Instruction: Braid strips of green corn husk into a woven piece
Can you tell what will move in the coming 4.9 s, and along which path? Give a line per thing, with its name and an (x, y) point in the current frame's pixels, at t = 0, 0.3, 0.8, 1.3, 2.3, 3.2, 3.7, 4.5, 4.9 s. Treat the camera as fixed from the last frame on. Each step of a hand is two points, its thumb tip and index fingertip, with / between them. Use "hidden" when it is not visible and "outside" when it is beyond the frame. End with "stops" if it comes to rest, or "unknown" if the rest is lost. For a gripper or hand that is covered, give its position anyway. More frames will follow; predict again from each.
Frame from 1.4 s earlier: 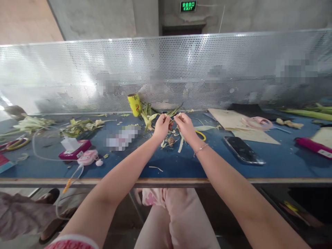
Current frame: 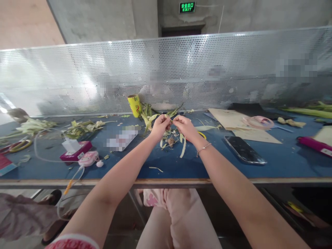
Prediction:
pale green corn husk braid: (172, 121) (172, 119) (173, 121) (172, 123) (175, 126) (165, 123) (167, 125) (171, 128) (167, 125)
left hand: (172, 117)/(168, 121) (170, 116)/(169, 120) (169, 112)/(170, 113) (165, 110)/(168, 112) (177, 127)/(174, 128) (161, 117)/(161, 117) (169, 123)/(168, 124) (173, 127)/(172, 129) (167, 119)/(169, 120)
right hand: (172, 122)/(174, 124) (174, 116)/(177, 119) (175, 118)/(179, 121) (175, 120)/(180, 122) (173, 122)/(173, 123) (169, 129)/(164, 127) (167, 125)/(163, 127) (174, 119)/(172, 124) (172, 120)/(167, 125)

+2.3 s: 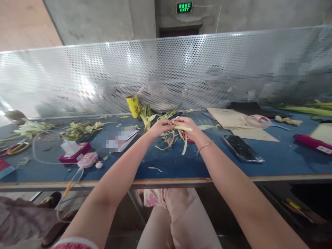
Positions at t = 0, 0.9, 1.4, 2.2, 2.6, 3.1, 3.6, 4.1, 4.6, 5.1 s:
pale green corn husk braid: (173, 126) (163, 123) (166, 126) (170, 128) (166, 125) (165, 121) (171, 127) (169, 129) (171, 128) (173, 132)
left hand: (176, 127)/(172, 128) (159, 117)/(159, 117) (168, 123)/(167, 124) (172, 127)/(171, 129) (166, 119)/(167, 120) (162, 120)/(160, 123) (173, 129)/(168, 132) (171, 129)/(170, 133) (170, 120)/(171, 127) (175, 130)/(173, 135)
right hand: (171, 122)/(171, 123) (168, 129)/(163, 127) (166, 126)/(162, 128) (173, 119)/(171, 124) (170, 121)/(165, 126) (176, 118)/(177, 123) (176, 115)/(178, 125) (167, 122)/(173, 131) (176, 116)/(175, 124) (191, 109)/(190, 110)

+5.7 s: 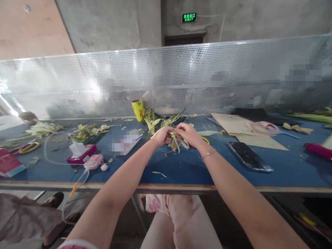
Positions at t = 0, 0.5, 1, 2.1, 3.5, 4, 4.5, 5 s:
pale green corn husk braid: (174, 134) (172, 132) (175, 129) (175, 127) (175, 128) (173, 129) (169, 126) (171, 125)
left hand: (174, 129)/(173, 133) (173, 126)/(170, 127) (173, 129)/(170, 126) (173, 128)/(171, 125) (175, 124)/(172, 127) (169, 123)/(168, 125) (169, 125)/(166, 125) (170, 126)/(168, 126)
right hand: (173, 128)/(178, 132) (172, 129)/(175, 128) (178, 124)/(177, 124) (178, 123)/(178, 125) (177, 121)/(177, 125) (179, 120)/(173, 129) (170, 126)/(167, 128) (173, 124)/(171, 124)

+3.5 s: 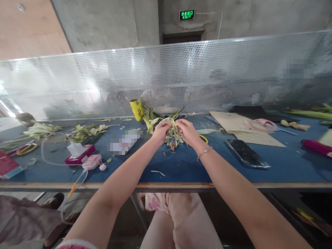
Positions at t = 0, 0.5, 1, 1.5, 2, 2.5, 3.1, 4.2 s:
pale green corn husk braid: (173, 127) (172, 128) (168, 125) (169, 124) (176, 128) (171, 127) (167, 124) (172, 122)
left hand: (174, 123)/(170, 126) (168, 122)/(167, 125) (167, 124)/(165, 124) (169, 125)/(166, 125) (170, 126)/(168, 126) (153, 119)/(152, 121) (146, 120)/(148, 121) (170, 122)/(171, 124)
right hand: (176, 120)/(175, 124) (178, 119)/(171, 128) (168, 125)/(166, 127) (171, 123)/(169, 123) (186, 114)/(183, 116) (191, 112)/(189, 114) (182, 118)/(182, 122) (179, 120)/(184, 124)

